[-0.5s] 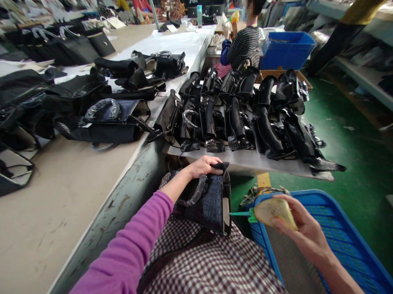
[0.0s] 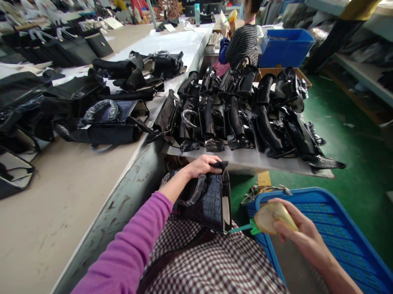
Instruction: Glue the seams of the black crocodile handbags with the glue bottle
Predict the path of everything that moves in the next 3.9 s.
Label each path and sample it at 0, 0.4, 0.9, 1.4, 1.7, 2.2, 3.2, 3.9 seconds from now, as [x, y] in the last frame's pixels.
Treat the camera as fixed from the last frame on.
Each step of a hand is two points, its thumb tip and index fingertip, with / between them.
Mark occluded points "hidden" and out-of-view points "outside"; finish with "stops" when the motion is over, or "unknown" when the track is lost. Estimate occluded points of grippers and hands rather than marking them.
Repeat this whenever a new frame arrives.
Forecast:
black crocodile handbag: [203, 197] [188, 175] [182, 183] [179, 184] [178, 185] [178, 186] [177, 189] [177, 192]
glue bottle with green nozzle: [273, 218] [296, 213] [263, 188] [259, 186] [255, 184] [254, 185] [249, 185] [253, 191]
left hand: [224, 173]/[220, 174] [204, 167]/[208, 176] [194, 180]/[200, 187] [195, 181]/[201, 187] [194, 183]/[202, 187] [193, 185]/[202, 189] [191, 189]/[200, 193] [191, 194]/[201, 197]
right hand: [275, 219]/[272, 203] [299, 211]/[296, 201] [262, 187]/[266, 180] [257, 184]/[264, 179] [252, 183]/[257, 177] [252, 186]/[258, 178] [248, 186]/[252, 177] [252, 190]/[255, 184]

